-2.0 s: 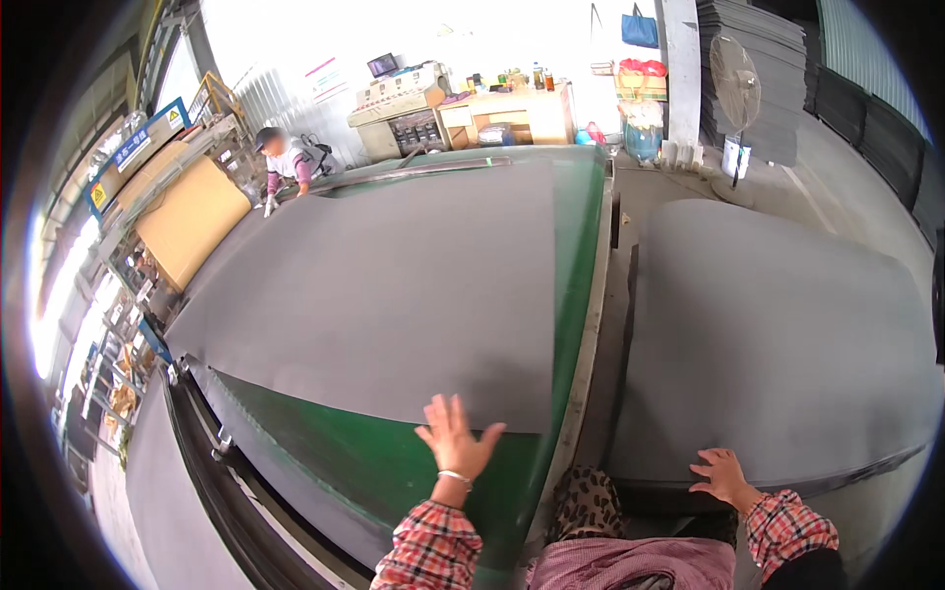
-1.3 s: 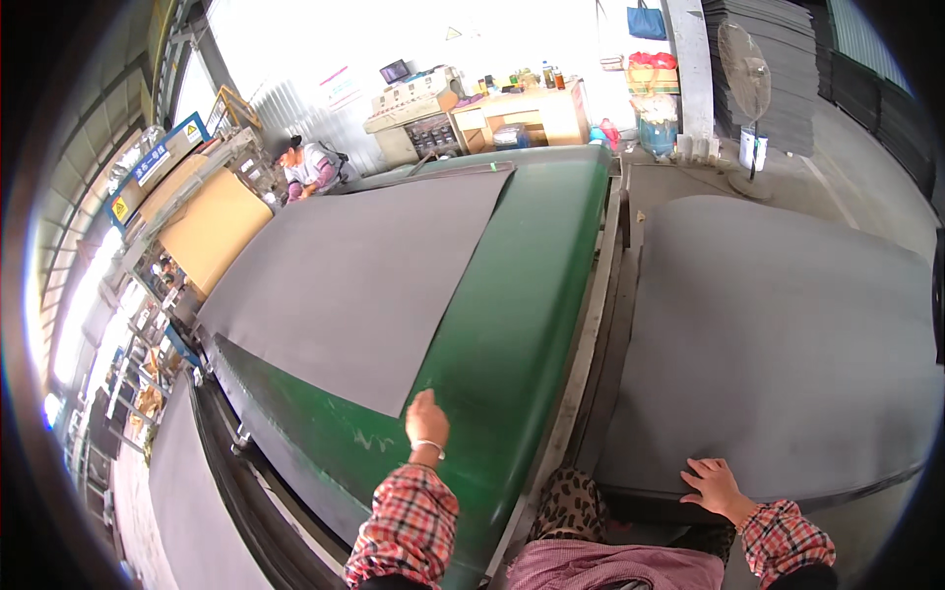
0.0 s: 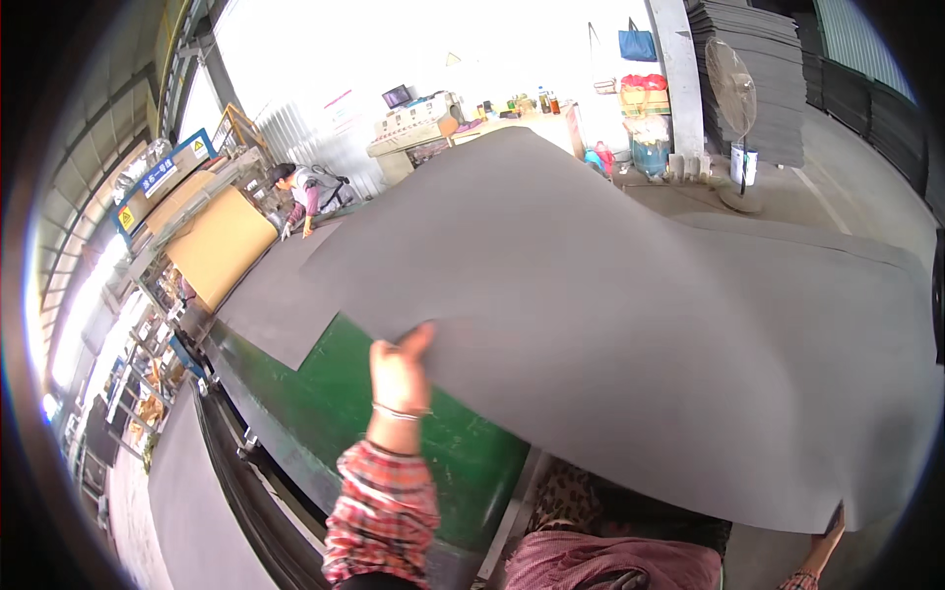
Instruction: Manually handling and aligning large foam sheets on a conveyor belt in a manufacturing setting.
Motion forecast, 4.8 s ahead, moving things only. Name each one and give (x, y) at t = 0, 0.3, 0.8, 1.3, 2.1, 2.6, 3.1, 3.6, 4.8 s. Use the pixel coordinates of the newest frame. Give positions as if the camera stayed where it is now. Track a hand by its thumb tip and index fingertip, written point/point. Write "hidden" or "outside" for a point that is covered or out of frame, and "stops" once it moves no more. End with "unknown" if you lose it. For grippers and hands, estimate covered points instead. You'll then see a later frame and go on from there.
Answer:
large gray foam sheet: (620, 324) (536, 316) (525, 353) (489, 339) (516, 330) (263, 286) stops
large gray foam sheet: (827, 240) (827, 240) (827, 240) (827, 240) (827, 240) (787, 350) (817, 348) (790, 284) (625, 410)
left hand: (430, 329)/(441, 332) (313, 410)/(300, 416) (375, 453)/(349, 451) (462, 466)/(443, 452) (440, 462)/(437, 460) (414, 450)/(402, 434) (638, 448)/(628, 440) (596, 228)/(596, 221) (424, 545)/(419, 530)
right hand: (846, 504)/(835, 497) (755, 442)/(742, 431) (726, 481)/(705, 464) (605, 445)/(597, 436) (592, 510)/(603, 484) (700, 438)/(704, 449) (667, 480)/(672, 476) (896, 406)/(892, 404) (637, 509)/(634, 499)

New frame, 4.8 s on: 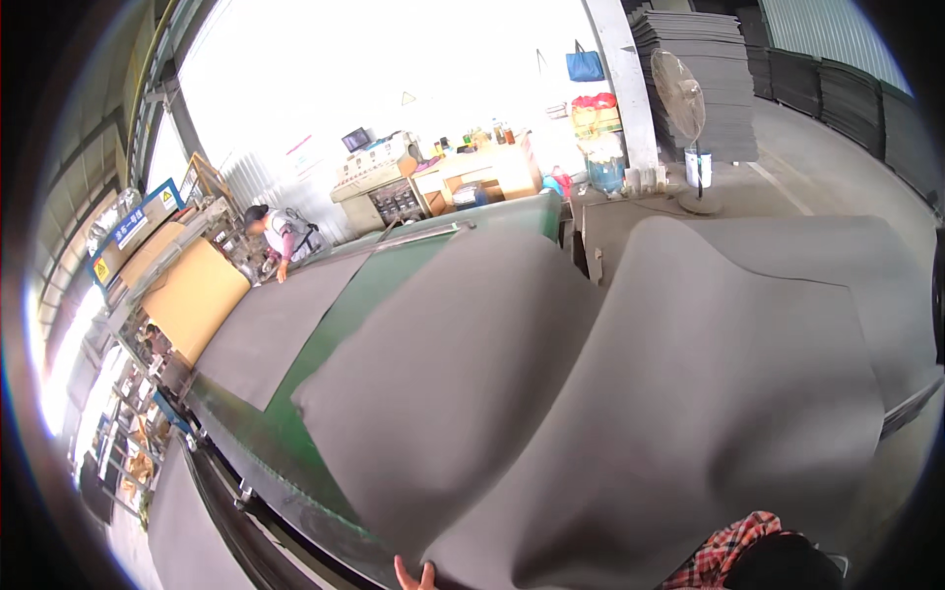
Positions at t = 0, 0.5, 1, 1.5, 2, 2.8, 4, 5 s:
large gray foam sheet: (605, 398) (535, 398) (493, 398) (438, 394) (457, 395) (255, 322) stops
large gray foam sheet: (893, 302) (893, 302) (893, 302) (893, 302) (893, 302) (756, 332) (694, 222) (514, 353)
left hand: (435, 569)/(427, 554) (415, 536)/(390, 514) (416, 461)/(399, 443) (387, 546)/(356, 543) (354, 499)/(349, 500) (585, 533)/(585, 520) (399, 251)/(393, 242) (400, 466)/(404, 466)
right hand: (640, 504)/(636, 496) (586, 472)/(583, 462) (779, 474)/(768, 470) (868, 420)/(851, 412) (807, 387)/(779, 390) (686, 452)/(690, 448) (891, 316)/(878, 321) (732, 462)/(713, 448)

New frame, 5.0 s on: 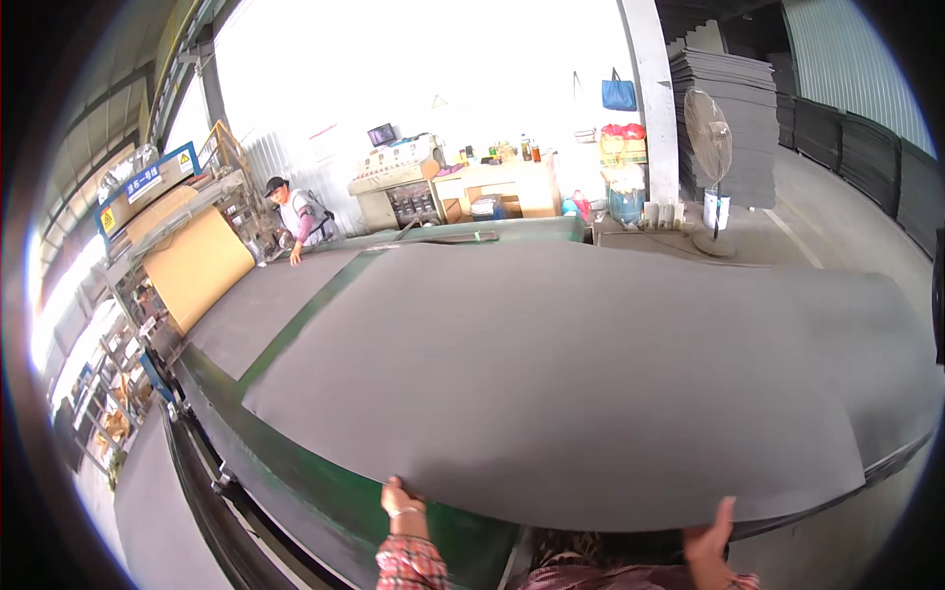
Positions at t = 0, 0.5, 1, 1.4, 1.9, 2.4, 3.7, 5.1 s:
large gray foam sheet: (546, 376) (475, 365) (519, 360) (458, 354) (262, 297) stops
large gray foam sheet: (879, 347) (879, 347) (879, 347) (879, 347) (879, 347) (777, 374) (621, 314) (503, 354)
left hand: (394, 475)/(399, 475) (422, 502)/(418, 497) (421, 463)/(401, 441) (371, 465)/(356, 448) (570, 545)/(570, 530) (658, 482)/(624, 455) (454, 452)/(476, 450) (525, 479)/(515, 454)
right hand: (734, 497)/(716, 483) (666, 408)/(653, 403) (553, 504)/(563, 480) (661, 528)/(659, 510) (655, 527)/(656, 516) (719, 449)/(716, 450) (636, 425)/(625, 418) (620, 491)/(614, 484)

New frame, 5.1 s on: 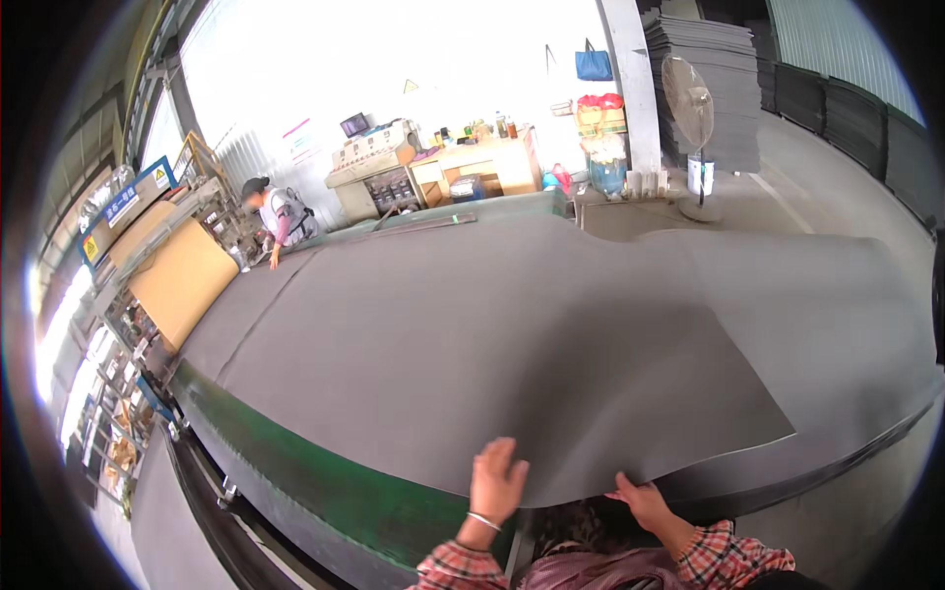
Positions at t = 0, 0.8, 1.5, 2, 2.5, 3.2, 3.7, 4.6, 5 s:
large gray foam sheet: (480, 354) (424, 339) (245, 306) stops
large gray foam sheet: (820, 332) (762, 338) (805, 329) (796, 305) (599, 326) (545, 356) (525, 339) (462, 352) (426, 355)
left hand: (525, 467)/(513, 443) (400, 435)/(388, 426) (659, 429)/(624, 404) (645, 277)/(642, 238) (314, 480)/(340, 466) (401, 462)/(403, 459) (436, 464)/(428, 456) (497, 480)/(504, 486) (409, 469)/(407, 469)
right hand: (623, 475)/(617, 466) (712, 441)/(712, 443) (681, 464)/(682, 463) (863, 409)/(865, 418) (727, 430)/(729, 423) (703, 451)/(693, 453) (733, 449)/(727, 454) (639, 514)/(642, 491) (666, 502)/(663, 482)

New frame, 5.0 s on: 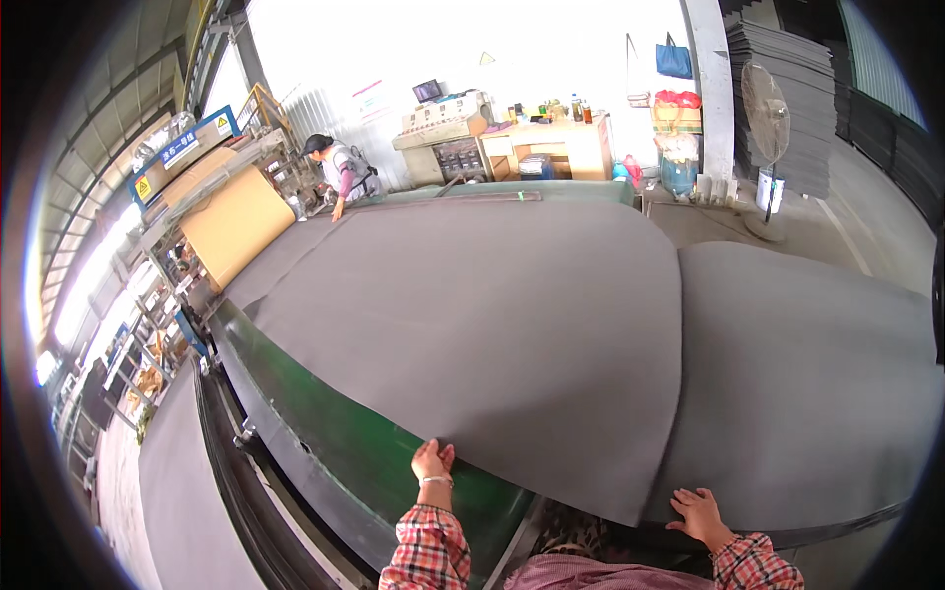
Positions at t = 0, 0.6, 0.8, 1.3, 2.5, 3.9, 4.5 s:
large gray foam sheet: (472, 332) (477, 288) stops
large gray foam sheet: (805, 376) (807, 359) (803, 377) (849, 369) (634, 367) (527, 354) (476, 329)
left hand: (434, 439)/(432, 439) (542, 483)/(543, 469) (676, 487)/(641, 464) (726, 355)/(718, 315) (476, 449)/(480, 448) (558, 483)/(547, 460) (447, 424)/(435, 408)
right hand: (672, 522)/(675, 502) (813, 431)/(805, 431) (719, 490)/(718, 490) (823, 469)/(839, 475) (766, 508)/(752, 494) (627, 517)/(645, 494) (663, 523)/(664, 509)

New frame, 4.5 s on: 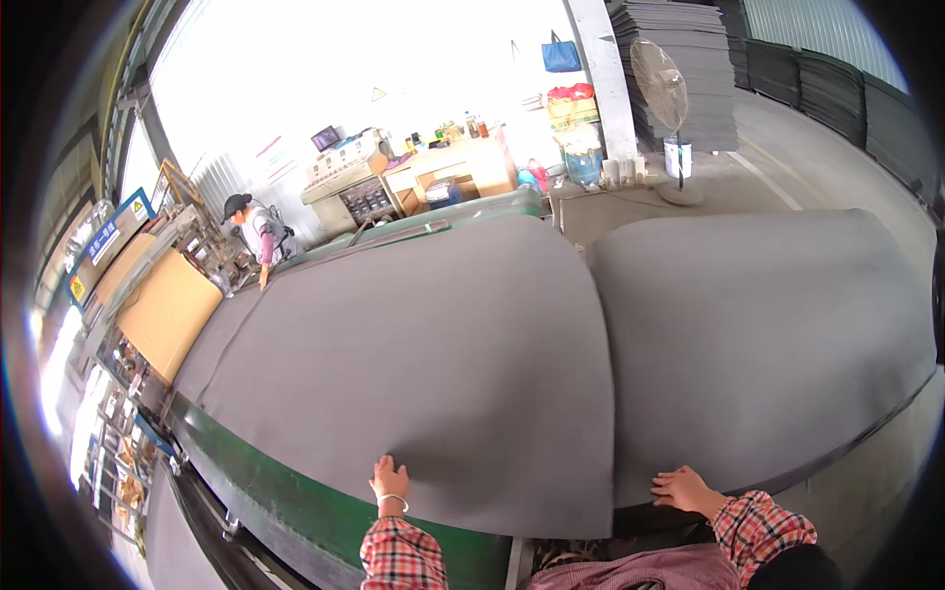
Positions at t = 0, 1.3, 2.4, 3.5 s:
large gray foam sheet: (413, 369) (239, 362) stops
large gray foam sheet: (760, 339) (774, 294) (589, 387) (529, 356)
left hand: (411, 468)/(396, 456) (667, 328)/(631, 254) (420, 523)/(426, 519) (420, 484)/(416, 480)
right hand: (658, 502)/(655, 488) (863, 385)/(856, 379) (715, 507)/(716, 490) (717, 467)/(703, 454)

